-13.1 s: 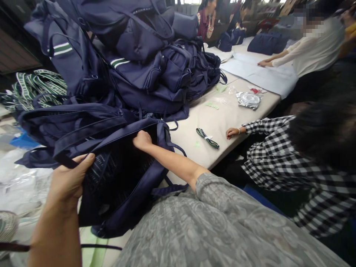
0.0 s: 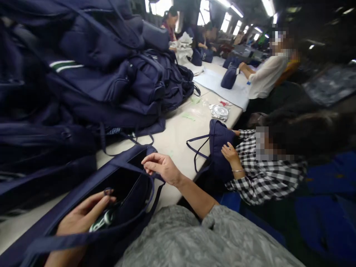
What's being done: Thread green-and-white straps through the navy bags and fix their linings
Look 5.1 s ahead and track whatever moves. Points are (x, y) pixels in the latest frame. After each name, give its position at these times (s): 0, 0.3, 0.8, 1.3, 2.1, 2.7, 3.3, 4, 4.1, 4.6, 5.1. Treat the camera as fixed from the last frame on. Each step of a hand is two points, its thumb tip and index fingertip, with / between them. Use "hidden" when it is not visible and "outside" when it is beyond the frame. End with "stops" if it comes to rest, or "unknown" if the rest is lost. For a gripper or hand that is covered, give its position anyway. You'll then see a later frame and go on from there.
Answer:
navy bag with striped trim: (92, 211) outside outside outside (45, 265) (61, 255) (74, 242) (77, 237) (80, 236) (81, 236) (78, 238)
bundled green-and-white strap: (102, 220) (79, 261) (87, 259) (94, 255) (111, 231) (105, 220) (100, 212) hidden hidden hidden hidden
left hand: (110, 196)/(108, 195) (99, 218)/(101, 210) (92, 228)/(93, 216) (95, 225)/(90, 215) (82, 229)/(85, 229) (82, 220)/(82, 216) (49, 247)/(56, 224) (32, 240)/(42, 231) (39, 243)/(51, 233) (62, 234)/(78, 218) (65, 231)/(83, 215)
right hand: (145, 167)/(143, 164) (76, 223)/(87, 210) (85, 222)/(94, 211) (92, 217)/(98, 212) (104, 204)/(109, 199) (82, 230)/(89, 229) (98, 204)/(100, 206) (94, 202)/(97, 206) (100, 210)/(103, 214) (100, 218)/(98, 222) (93, 224)/(93, 222)

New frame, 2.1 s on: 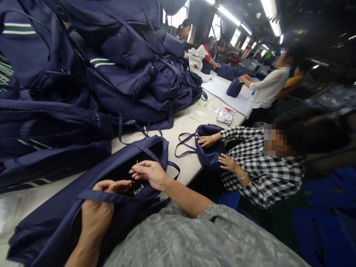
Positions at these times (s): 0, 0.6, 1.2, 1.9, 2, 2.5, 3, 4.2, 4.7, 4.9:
navy bag with striped trim: (95, 200) (100, 200) (107, 196) (108, 194) (108, 195) (107, 197) (104, 198) stops
bundled green-and-white strap: (137, 190) (129, 184) (123, 180) hidden hidden hidden hidden hidden hidden hidden
left hand: (119, 182)/(118, 185) (116, 178)/(113, 177) (94, 192)/(97, 178) (77, 189)/(81, 186) (81, 193)/(86, 189) (94, 192)/(103, 184) (94, 192)/(106, 184) (99, 196)/(108, 194) (92, 202)/(90, 202) (89, 202)/(84, 203)
right hand: (134, 167)/(134, 169) (114, 187)/(118, 188) (122, 173)/(124, 175) (121, 170)/(123, 173) (124, 178)/(126, 181) (123, 185)/(122, 187) (118, 188)/(118, 186) (108, 197)/(108, 197) (104, 203)/(104, 203) (107, 201)/(107, 201)

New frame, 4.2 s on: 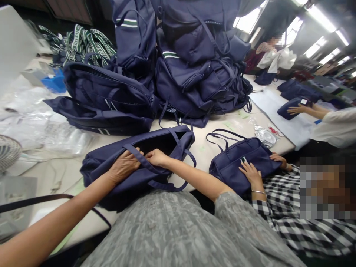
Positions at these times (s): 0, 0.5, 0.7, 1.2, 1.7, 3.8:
navy bag with striped trim: (138, 165) (138, 166) (139, 164) (143, 162) (144, 160) (147, 159)
left hand: (137, 159)/(142, 160) (132, 161)/(129, 160) (130, 160)/(126, 159) (131, 161)/(127, 160) (130, 163)/(136, 158) unknown
right hand: (142, 163)/(141, 163) (138, 166)/(138, 166) (140, 166)/(141, 166) (135, 164)/(135, 163) (137, 164)/(134, 163) (137, 170)/(135, 169)

